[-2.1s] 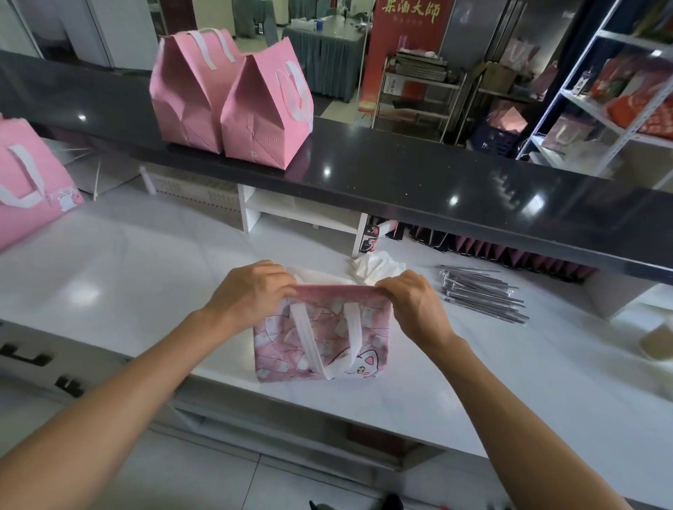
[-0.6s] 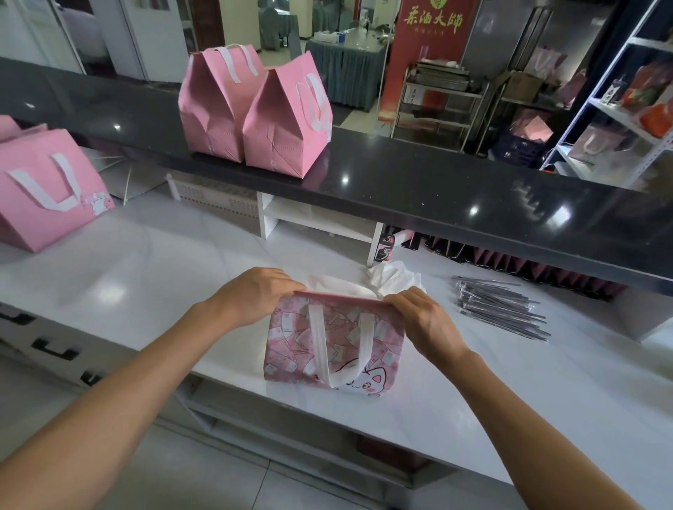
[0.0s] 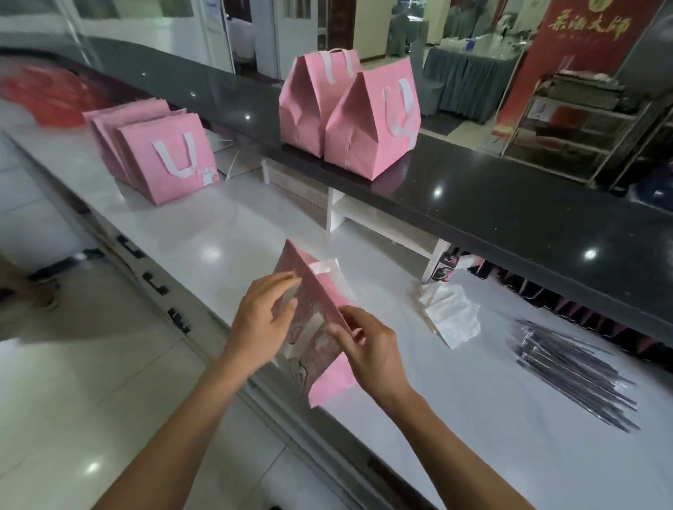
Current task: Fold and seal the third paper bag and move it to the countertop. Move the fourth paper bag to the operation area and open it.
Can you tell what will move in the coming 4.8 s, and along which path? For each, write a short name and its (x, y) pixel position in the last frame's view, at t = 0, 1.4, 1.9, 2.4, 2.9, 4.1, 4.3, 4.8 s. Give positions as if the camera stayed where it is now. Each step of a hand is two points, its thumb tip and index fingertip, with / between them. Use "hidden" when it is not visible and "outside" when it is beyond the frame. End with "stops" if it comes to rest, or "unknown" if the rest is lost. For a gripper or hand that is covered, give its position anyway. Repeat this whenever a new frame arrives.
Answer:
pink bag with white handles: (313, 326) (183, 174) (196, 92) (252, 79) (290, 100) (297, 102) stops
pink bag with white handles: (166, 160) (166, 160) (166, 160) (166, 160) (166, 160) (168, 166) (173, 168) (203, 181)
left hand: (294, 300)/(297, 276) (128, 203)/(138, 180) (141, 97)/(153, 88) (204, 71)/(213, 63) (245, 86)/(256, 79) (134, 119)/(153, 124) (139, 127)/(156, 119) (174, 130)/(177, 134)
right hand: (330, 323)/(333, 315) (193, 194)/(192, 176) (200, 110)/(200, 85) (241, 87)/(251, 67) (252, 99)/(276, 84) (180, 131)/(169, 126) (177, 134)/(174, 125) (192, 148)/(189, 143)

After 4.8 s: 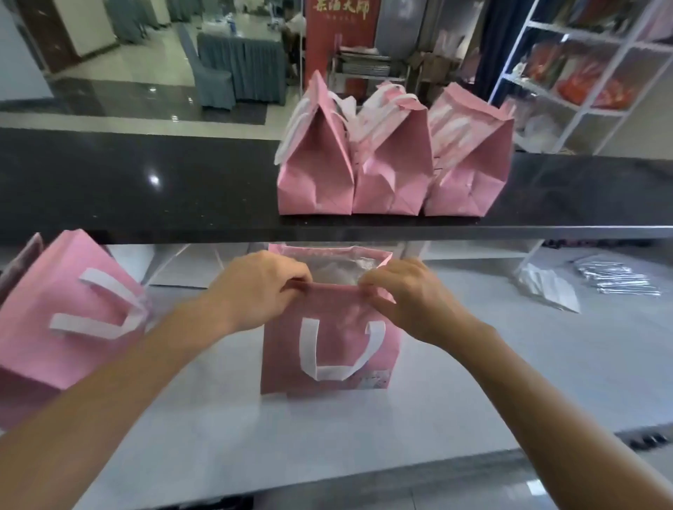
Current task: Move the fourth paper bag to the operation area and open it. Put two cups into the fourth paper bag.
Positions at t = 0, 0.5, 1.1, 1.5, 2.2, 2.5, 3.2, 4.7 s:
pink bag with white handles: (329, 328) (613, 409) outside outside outside outside outside outside
left hand: (298, 288)/(307, 291) (621, 347)/(634, 349) outside outside outside outside outside outside
right hand: (371, 297)/(369, 293) outside outside outside outside outside outside outside

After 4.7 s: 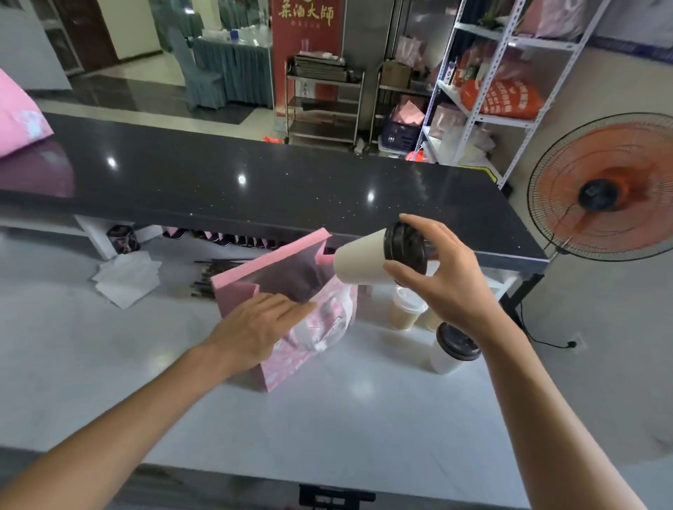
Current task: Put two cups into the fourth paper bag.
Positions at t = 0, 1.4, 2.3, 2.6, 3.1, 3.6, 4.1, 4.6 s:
pink bag with white handles: (289, 310) (293, 326) (289, 333) (295, 337) (303, 330) (303, 330) (303, 330) (292, 338)
white cup with black lid: (379, 256) (283, 331) (273, 333) hidden hidden hidden hidden hidden
brown cup with white lid: (407, 307) (407, 307) (407, 307) (407, 307) (407, 307) (401, 306) (403, 255) (322, 269)
left hand: (255, 328)/(304, 302) (256, 346)/(256, 263) (249, 332)/(254, 276) (278, 290)/(277, 276) (391, 262)/(397, 254) (405, 270)/(405, 266) (351, 264)/(362, 257) (271, 303)/(282, 262)
right hand: (388, 266)/(400, 217) (271, 339)/(271, 301) (271, 343)/(264, 308) (309, 299)/(299, 296) (417, 295)/(415, 278) (403, 310)/(398, 280) (402, 271)/(426, 228) (315, 283)/(331, 232)

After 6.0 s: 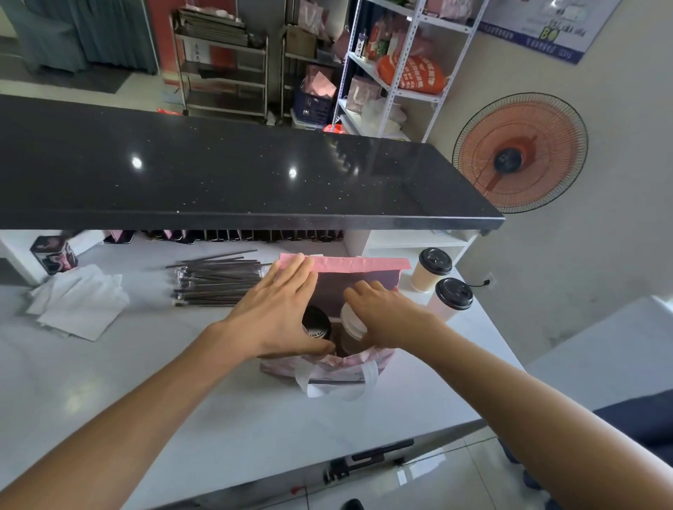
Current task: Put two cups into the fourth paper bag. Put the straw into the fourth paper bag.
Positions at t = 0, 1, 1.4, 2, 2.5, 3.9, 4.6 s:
pink bag with white handles: (334, 326) (348, 330) (330, 332) (99, 373) (44, 390) (38, 377) (38, 377)
white cup with black lid: (316, 325) (317, 320) (318, 318) hidden hidden outside outside
left hand: (336, 340)/(315, 262) (340, 322)/(336, 306) (302, 336)/(304, 334) outside outside (229, 319)/(233, 306) (212, 334)/(215, 333)
right hand: (361, 328)/(350, 296) (372, 287)/(366, 283) (351, 268)/(336, 262) (70, 284)/(54, 286) (39, 302)/(25, 275) (261, 305)/(260, 302) (265, 310)/(265, 305)

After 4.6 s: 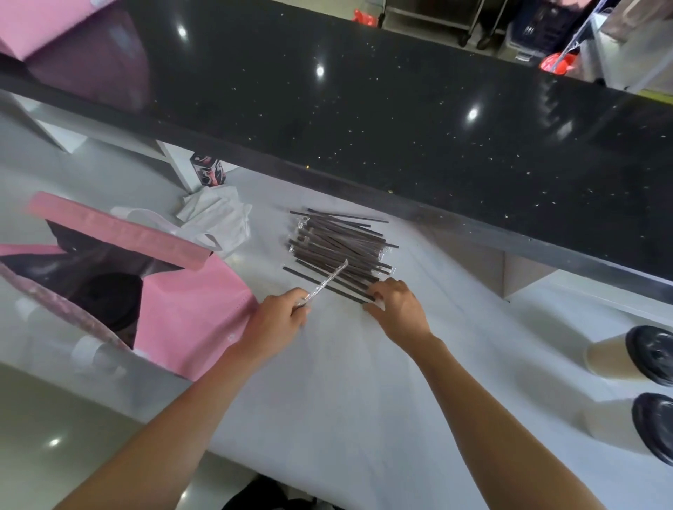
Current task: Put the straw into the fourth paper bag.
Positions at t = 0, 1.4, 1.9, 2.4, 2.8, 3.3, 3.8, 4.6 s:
pink bag with white handles: (137, 297) (137, 297) (137, 297) (137, 297) (137, 297) (137, 320) (136, 315) (69, 274)
white cup with black lid: (109, 302) (109, 302) (109, 302) (109, 302) (109, 302) (109, 302) (109, 302) outside
pair of wrapped black straws: (322, 284) (364, 311) (364, 275) (295, 284) (92, 272) (23, 287) (67, 324) hidden
left hand: (305, 308)/(308, 308) (325, 321)/(327, 335) (312, 283)/(317, 304) (246, 290)/(261, 314) (29, 238)/(54, 213) (19, 299)/(25, 302) (5, 320)/(14, 321) outside
right hand: (367, 303)/(371, 296) (418, 296)/(418, 301) (425, 251)/(424, 237) (358, 243)/(345, 222) (196, 227)/(184, 227) (96, 249)/(91, 255) (102, 263)/(93, 256) (15, 192)/(2, 191)

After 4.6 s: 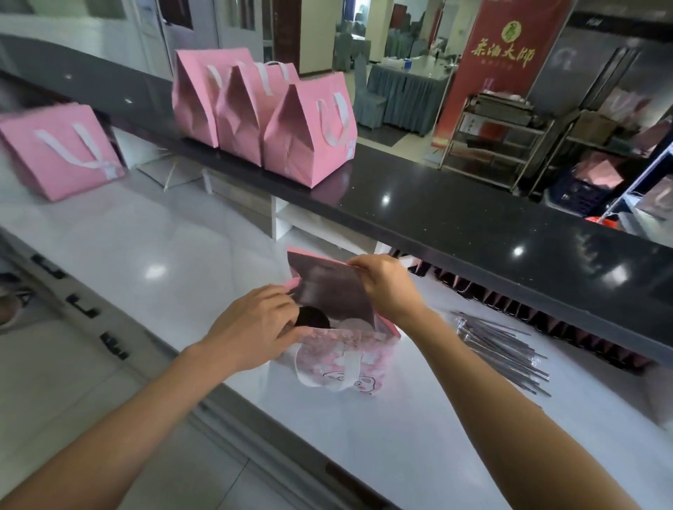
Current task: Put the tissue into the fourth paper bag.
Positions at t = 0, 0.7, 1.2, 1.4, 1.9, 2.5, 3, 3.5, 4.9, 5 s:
pink bag with white handles: (339, 331) (324, 324) (312, 315) stops
white tissue: hidden hidden (419, 303) (419, 303) (419, 303) (420, 304) (432, 307) (458, 317) (520, 305) (534, 303)
left hand: (310, 326)/(281, 333) (339, 301)/(339, 285) (458, 333)/(445, 336) (438, 353)/(428, 353) (420, 344)/(414, 340) (412, 344)/(411, 342) (408, 337)/(402, 319) (408, 337)/(401, 349) (444, 313)/(450, 308) (450, 305)/(455, 300)
right hand: (363, 271)/(349, 269) (370, 270)/(365, 255) (467, 330)/(461, 319) (453, 341)/(446, 329) (397, 313)/(385, 301) (388, 309)/(385, 301) (401, 312)/(402, 310) (424, 318)/(422, 317) (482, 307)/(475, 308) (493, 296)/(483, 299)

